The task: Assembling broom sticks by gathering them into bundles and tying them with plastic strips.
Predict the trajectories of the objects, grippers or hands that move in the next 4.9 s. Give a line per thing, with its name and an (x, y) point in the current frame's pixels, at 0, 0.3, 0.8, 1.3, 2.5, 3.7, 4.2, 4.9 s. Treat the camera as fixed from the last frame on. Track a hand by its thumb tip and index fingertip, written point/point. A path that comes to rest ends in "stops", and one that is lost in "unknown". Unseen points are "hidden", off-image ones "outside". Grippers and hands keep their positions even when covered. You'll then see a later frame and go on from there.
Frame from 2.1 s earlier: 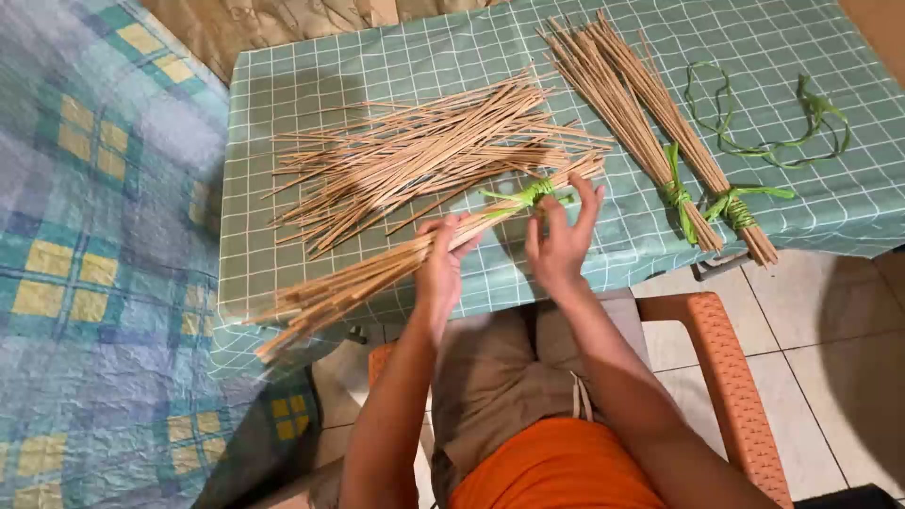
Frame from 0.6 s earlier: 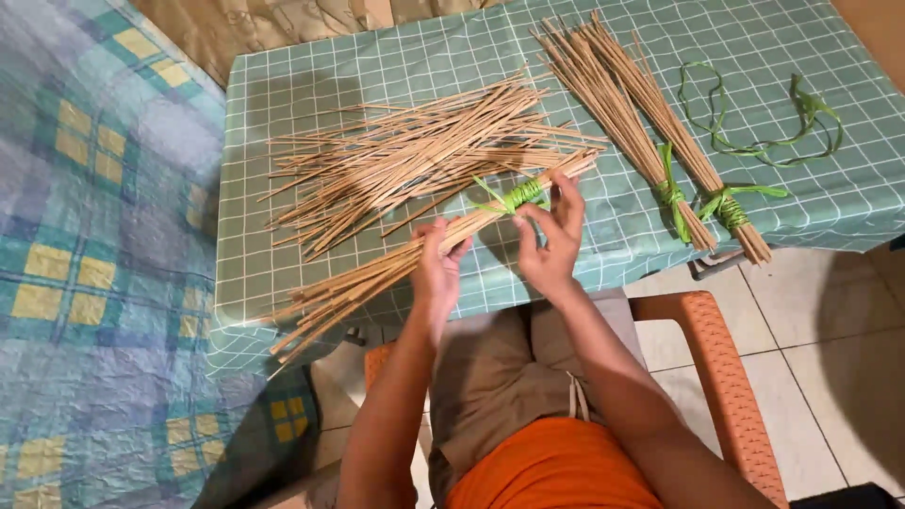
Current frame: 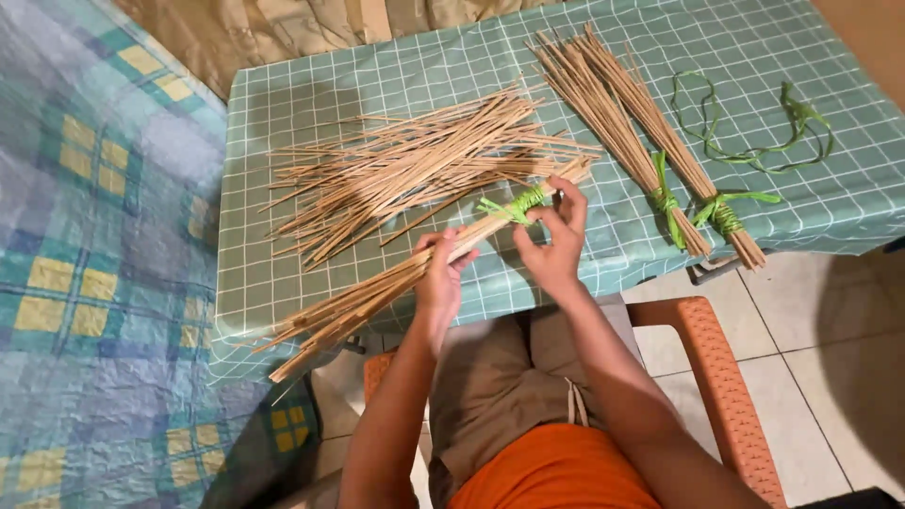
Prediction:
bundle of broom sticks: (431, 257) (432, 258) (422, 260) (417, 263) (419, 255) (416, 260) stops
right hand: (520, 223)/(531, 223) (507, 224)/(530, 225) (506, 229)/(535, 228) (508, 232)/(532, 231) (510, 226)/(523, 229) (505, 228)/(526, 227) (505, 227)/(523, 223) (498, 226)/(508, 227)

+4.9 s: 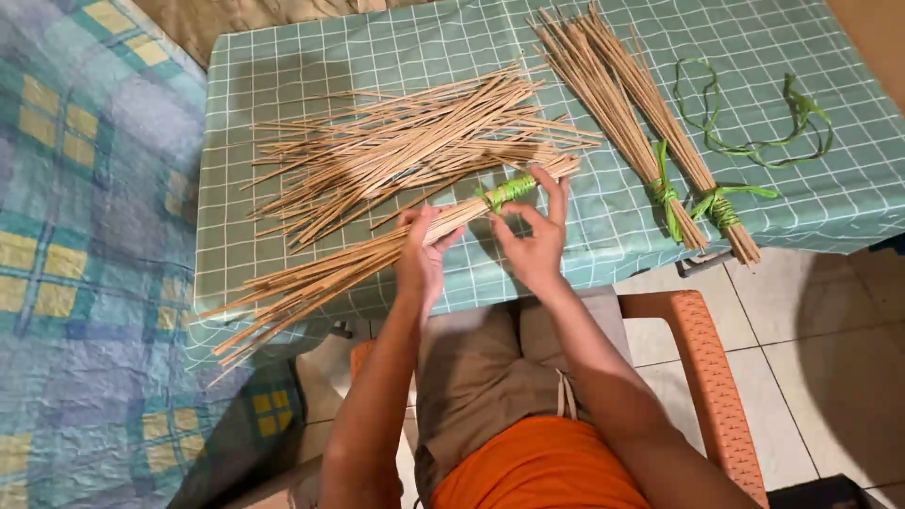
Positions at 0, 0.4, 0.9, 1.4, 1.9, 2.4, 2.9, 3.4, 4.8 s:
green plastic strip: (512, 189) (512, 188) (514, 193) (518, 192) (519, 189) (518, 190) (493, 195) (517, 203) (508, 201)
left hand: (427, 206)/(430, 218) (424, 208)/(426, 220) (436, 211)/(436, 225) (435, 210)/(434, 225) (426, 209)/(427, 220) (422, 207)/(426, 221) (405, 204)/(404, 218) (426, 208)/(427, 224) (404, 203)/(404, 215)
right hand: (491, 213)/(501, 215) (513, 212)/(509, 208) (495, 214)/(519, 220) (503, 208)/(524, 212) (518, 207)/(524, 217) (521, 203)/(519, 201) (521, 204)/(524, 202) (531, 204)/(530, 200) (503, 226)/(512, 244)

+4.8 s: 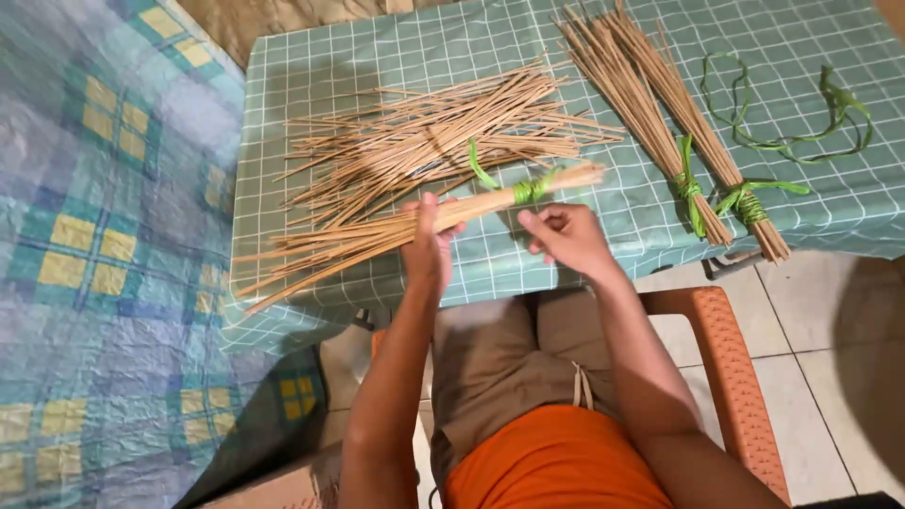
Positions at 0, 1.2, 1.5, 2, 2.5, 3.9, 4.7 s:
bundle of broom sticks: (421, 221) (406, 222) (398, 226) (412, 219) (416, 194) hidden hidden
bundle of broom sticks: (645, 124) (645, 124) (645, 124) (645, 124) (645, 124) (644, 115) (614, 118)
green plastic strip: (527, 191) (735, 100) (845, 42) (776, 129) (782, 123) stops
green plastic strip: (689, 187) (689, 187) (689, 187) (689, 187) (689, 187) (689, 157) (667, 165)
left hand: (427, 193)/(427, 205) (422, 193)/(417, 205) (429, 201)/(426, 203) (455, 198)/(445, 205) (456, 171)/(461, 187) (503, 202)/(492, 231) (502, 216)/(494, 244)
right hand: (522, 216)/(531, 234) (767, 87)/(729, 100) (786, 20)/(788, 64) (792, 99)/(816, 72) (508, 186)/(491, 171) (670, 176)/(685, 176) (644, 195)/(657, 187)

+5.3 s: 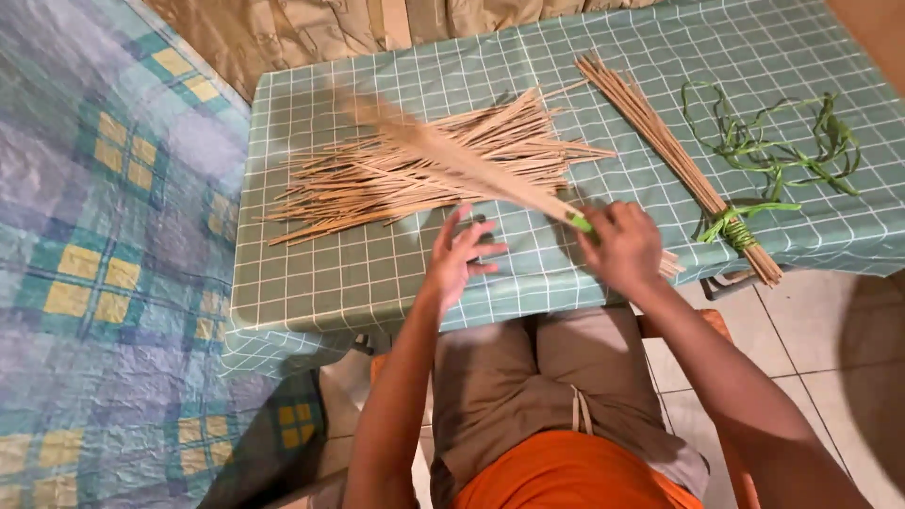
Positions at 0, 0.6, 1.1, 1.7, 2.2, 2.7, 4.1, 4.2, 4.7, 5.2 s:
bundle of broom sticks: (502, 181) (662, 131) (499, 178) (421, 240) stops
green plastic strip: (580, 222) (684, 180) (576, 215) (540, 215) (533, 221) (545, 222) (552, 232) (551, 233) (546, 220) (555, 233)
left hand: (477, 226)/(468, 210) (471, 224)/(469, 206) (480, 232)/(485, 207) (453, 219)/(465, 216) (450, 219)/(463, 220) (465, 225)/(477, 226) stops
right hand: (582, 232)/(586, 215) (650, 186)/(677, 199) (559, 221)/(574, 209) (548, 227)/(558, 207) (549, 227)/(547, 224) (567, 221)/(564, 219) (576, 223)/(565, 218) (574, 223)/(564, 218) (571, 217)/(570, 213) (574, 229)/(565, 230)

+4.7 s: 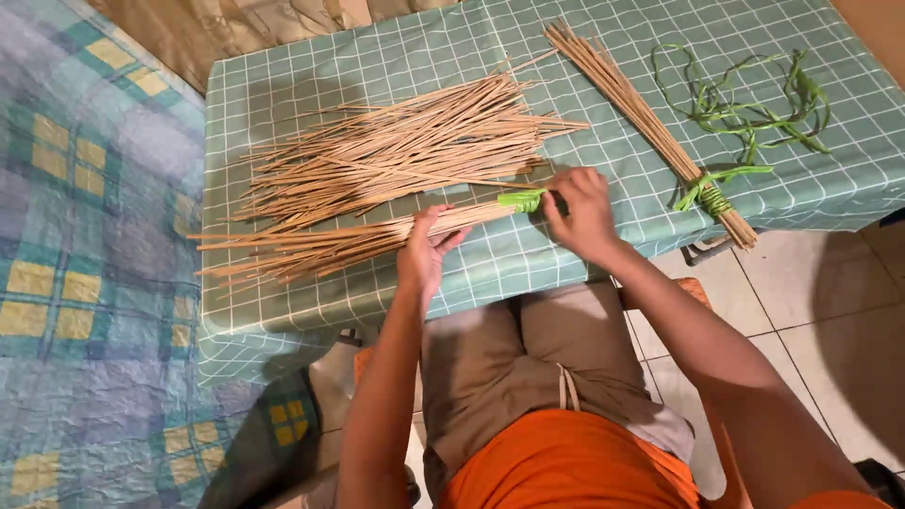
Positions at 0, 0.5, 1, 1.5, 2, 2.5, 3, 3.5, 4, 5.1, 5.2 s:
bundle of broom sticks: (399, 230) (398, 232) (396, 234) (386, 234) (391, 236) (334, 236) (356, 225) (403, 214) (397, 198) (422, 145) (422, 145)
green plastic strip: (523, 201) (534, 213) (542, 203) (508, 162) (564, 169) (696, 108) (617, 72) stops
green plastic strip: (708, 195) (708, 195) (708, 195) (708, 195) (708, 195) (708, 195) (708, 195) (708, 195) (708, 195) (708, 195) (760, 168)
left hand: (433, 211)/(446, 208) (438, 213)/(448, 212) (438, 211)/(448, 208) (415, 199)/(424, 194) (428, 211)/(439, 204) (346, 207)/(359, 205) (406, 207)/(402, 201) (447, 189)/(454, 185) (442, 178)/(446, 180) (408, 201)/(430, 196) (412, 200)/(432, 202)
right hand: (548, 196)/(547, 192) (552, 208)/(544, 210) (568, 183)/(568, 199) (535, 192)/(535, 182) (538, 174)/(548, 164) (657, 113)/(660, 117) (721, 140)/(758, 71) (503, 224)/(483, 182) (474, 210)/(452, 177) (617, 149)/(628, 126) (669, 164)/(690, 141)

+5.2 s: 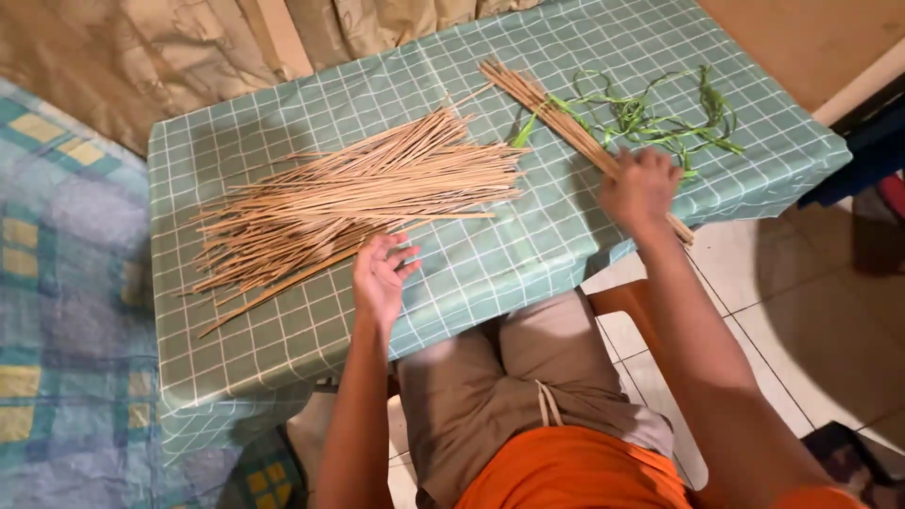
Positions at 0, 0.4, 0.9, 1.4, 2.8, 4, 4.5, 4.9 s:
bundle of broom sticks: (587, 147) (582, 140) (543, 126) (499, 122) (340, 285) (353, 274) (354, 275) (358, 265)
green plastic strip: (684, 175) (688, 180) (591, 147) (595, 152) (471, 221) (498, 208) (521, 197) (586, 113)
left hand: (372, 242)/(392, 240) (372, 251)/(388, 252) (393, 244)/(404, 248) (398, 246)/(405, 246) (381, 244)/(401, 244) (367, 248)/(387, 248) (366, 250)/(382, 252) (346, 249)/(362, 249)
right hand: (607, 179)/(622, 156) (611, 175)/(619, 175) (580, 174)/(583, 154) (571, 194)/(558, 153) (462, 252)/(475, 247) (484, 219)/(494, 225) (535, 175)/(536, 187) (621, 96)/(631, 90)

